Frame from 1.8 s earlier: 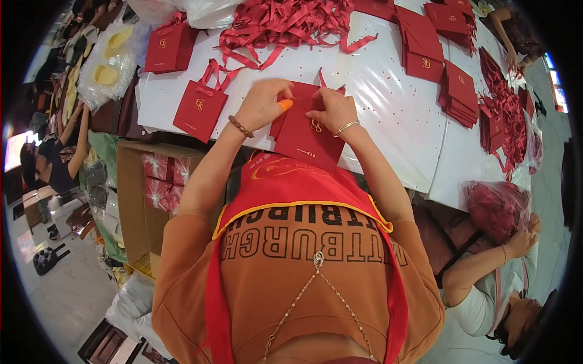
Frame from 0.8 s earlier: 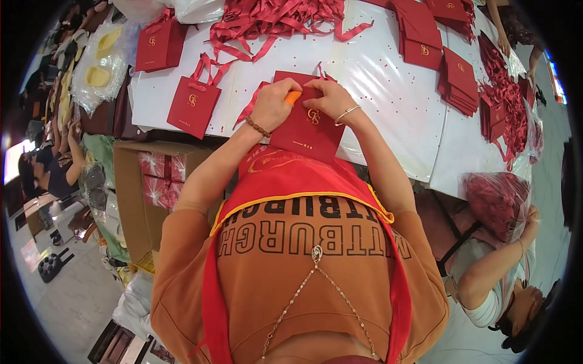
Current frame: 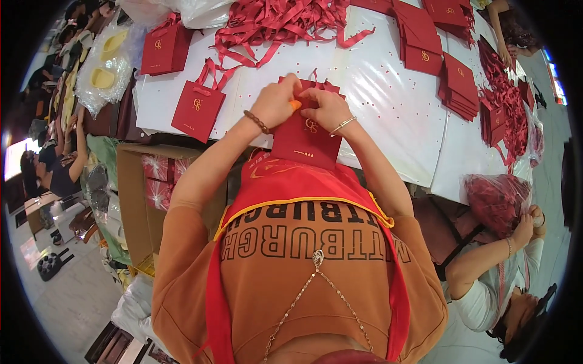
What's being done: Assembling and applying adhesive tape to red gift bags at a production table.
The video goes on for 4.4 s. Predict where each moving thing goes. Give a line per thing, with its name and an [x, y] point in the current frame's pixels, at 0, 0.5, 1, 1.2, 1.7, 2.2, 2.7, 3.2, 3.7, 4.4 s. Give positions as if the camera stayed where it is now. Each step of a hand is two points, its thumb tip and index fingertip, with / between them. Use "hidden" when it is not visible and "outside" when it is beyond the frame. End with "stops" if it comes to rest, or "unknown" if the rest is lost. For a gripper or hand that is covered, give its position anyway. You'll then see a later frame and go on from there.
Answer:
red satin ribbon: [296, 89] [261, 110] [263, 112] [267, 115] [261, 111] [257, 116] [272, 122] [268, 115] [267, 113] [272, 107]
left hand: [298, 102]/[295, 96] [293, 103]/[291, 105] [305, 78]/[306, 82] [294, 75]/[295, 74] [222, 130]/[228, 110] [255, 78]/[257, 78] [302, 98]/[306, 95] [315, 109]/[316, 103] stops
right hand: [303, 113]/[305, 100] [302, 117]/[305, 109] [305, 114]/[306, 106] [308, 109]/[309, 99] [311, 108]/[313, 96] [299, 110]/[302, 96] [330, 120]/[336, 105] [323, 116]/[329, 104] [321, 116]/[329, 107] [324, 107]/[324, 104]

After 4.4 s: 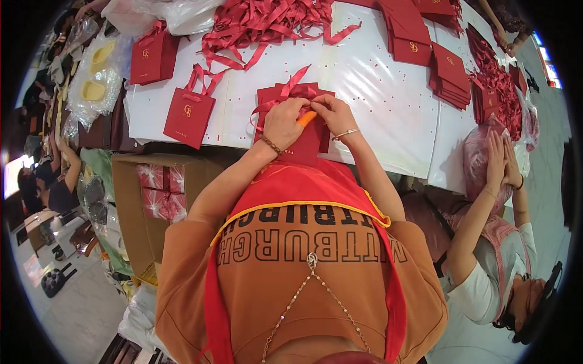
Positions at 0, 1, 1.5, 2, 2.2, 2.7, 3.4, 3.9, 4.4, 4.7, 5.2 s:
red gift bag with gold logo: [299, 138] [298, 139] [297, 137] [292, 128] [294, 132] [293, 129] [279, 125] [280, 123] [281, 122] [281, 122] [282, 106]
red satin ribbon: [261, 108] [254, 109] [250, 113] [248, 112] [245, 114] [248, 116] [245, 131] [257, 126] [259, 121] [259, 119] [295, 80]
left hand: [306, 111]/[306, 105] [305, 110]/[304, 108] [303, 109]/[302, 107] [296, 103]/[295, 99] [295, 102]/[295, 98] [296, 103]/[293, 99] [286, 100]/[282, 105] [274, 60]/[275, 63] [291, 75]/[294, 77] [296, 75]/[291, 79] [245, 62]/[247, 61]
right hand: [314, 105]/[314, 102] [312, 113]/[316, 104] [311, 112]/[314, 102] [309, 106]/[307, 95] [308, 105]/[304, 93] [307, 106]/[302, 96] [300, 111]/[301, 101] [307, 110]/[309, 100] [307, 109]/[308, 99] [299, 111]/[302, 91] [303, 103]/[309, 88]

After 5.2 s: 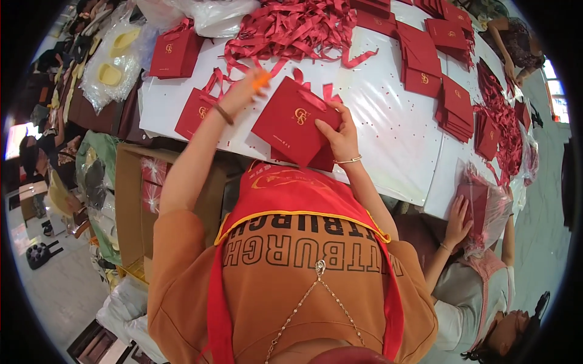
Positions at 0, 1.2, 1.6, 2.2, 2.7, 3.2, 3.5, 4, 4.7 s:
red gift bag with gold logo: [295, 121] [198, 112] stops
red gift bag with gold logo: [319, 158] [298, 131] [301, 132] [304, 131] [304, 131] [304, 131] [304, 131] [306, 133] [301, 139]
red satin ribbon: hidden [279, 66] [283, 68] [317, 74] [377, 88] [380, 83] stops
red satin ribbon: hidden hidden hidden hidden hidden [328, 78] [320, 76] [274, 93] [254, 92]
red satin ribbon: hidden hidden hidden hidden hidden [357, 60] [362, 59] [309, 82] [309, 82]
left hand: [266, 74]/[268, 73] [266, 74]/[266, 71] [278, 70]/[277, 68] [370, 91]/[371, 89] [284, 38]/[286, 33] [306, 77]/[308, 76] [314, 54]/[311, 53] [286, 33]/[301, 35] [278, 117]/[279, 115]
right hand: [317, 122]/[324, 108] [311, 129]/[311, 123] [314, 124]/[313, 118] [358, 99]/[363, 89] [377, 97]/[394, 84] [353, 69]/[341, 69] [349, 69]/[338, 78] [289, 136]/[289, 124] [298, 128]/[307, 109]

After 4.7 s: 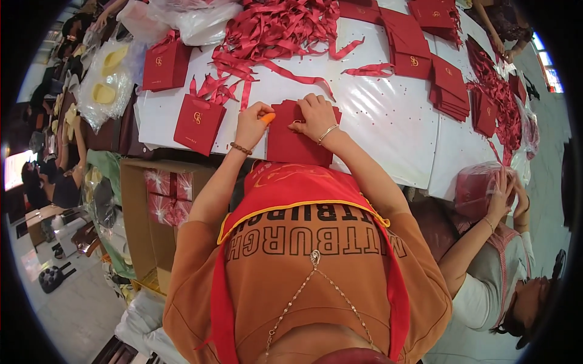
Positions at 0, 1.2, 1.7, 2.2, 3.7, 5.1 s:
red satin ribbon: [246, 94] [249, 94] [249, 93] [251, 99] [264, 130] [262, 121]
left hand: [272, 116]/[273, 113] [283, 109]/[283, 105] [285, 110]/[284, 108] [291, 115]/[293, 108] [292, 107]/[294, 110] [249, 88]/[255, 79]
right hand: [293, 124]/[300, 105] [302, 113]/[295, 102] [299, 115]/[291, 102] [302, 123]/[294, 111] [297, 125]/[297, 116] [302, 120]/[306, 110]

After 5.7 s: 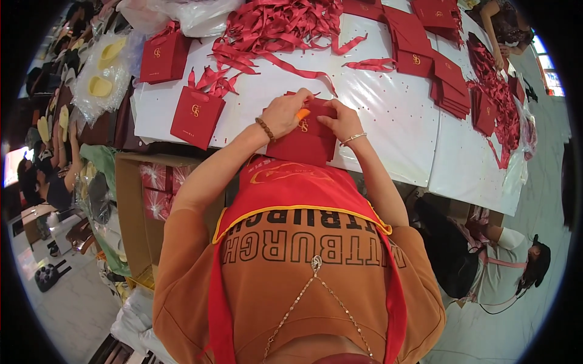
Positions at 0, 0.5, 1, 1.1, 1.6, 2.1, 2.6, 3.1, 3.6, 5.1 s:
red gift bag with gold logo: [304, 135] [305, 140] [306, 140] [306, 140] [307, 140] [305, 144] [287, 134] [289, 130] [287, 131] [328, 131]
red satin ribbon: [267, 113] [265, 121] [264, 122] [264, 122] [265, 123] [268, 118] [262, 137] [267, 129] [271, 136] [335, 96]
red satin ribbon: [302, 73] [302, 73] [302, 73] [302, 73] [302, 73] [302, 73] [302, 73] [302, 73] [302, 73] [281, 64]
left hand: [306, 108]/[306, 103] [310, 114]/[307, 112] [310, 114]/[309, 111] [310, 114]/[309, 110] [309, 114]/[309, 111] [314, 114]/[313, 111] [301, 102]/[295, 104] [302, 87]/[299, 93] [305, 85]/[305, 90] [327, 76]/[332, 72]
right hand: [320, 119]/[325, 107] [317, 119]/[322, 109] [317, 119]/[321, 108] [318, 118]/[321, 107] [320, 118]/[320, 110] [320, 119]/[321, 110] [308, 119]/[310, 105] [310, 124]/[313, 112] [303, 126]/[303, 111] [385, 266]/[376, 267]

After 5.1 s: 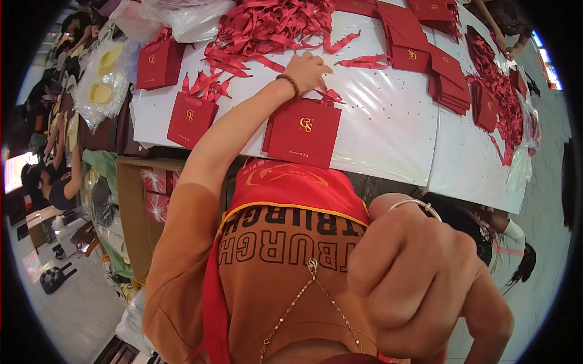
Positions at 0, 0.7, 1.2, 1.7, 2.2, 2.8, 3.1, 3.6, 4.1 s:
red satin ribbon: [273, 66] [221, 58] [228, 91] [234, 116] [234, 86] [240, 95] [248, 94] [249, 94] [245, 100]
left hand: [321, 76]/[325, 71] [192, 48]/[206, 35] [284, 109]/[287, 107] [227, 55]/[231, 50] [219, 19]/[223, 16] [285, 103]/[288, 103] [284, 106]/[286, 105] [285, 108]/[286, 105] [290, 113]/[291, 106]
right hand: [366, 273]/[356, 274] [308, 115]/[307, 105] [303, 118]/[306, 103] [305, 116]/[308, 102] [306, 115]/[310, 102] [301, 114]/[304, 102] [298, 115]/[298, 102] [300, 115]/[298, 102] [296, 118]/[293, 108]

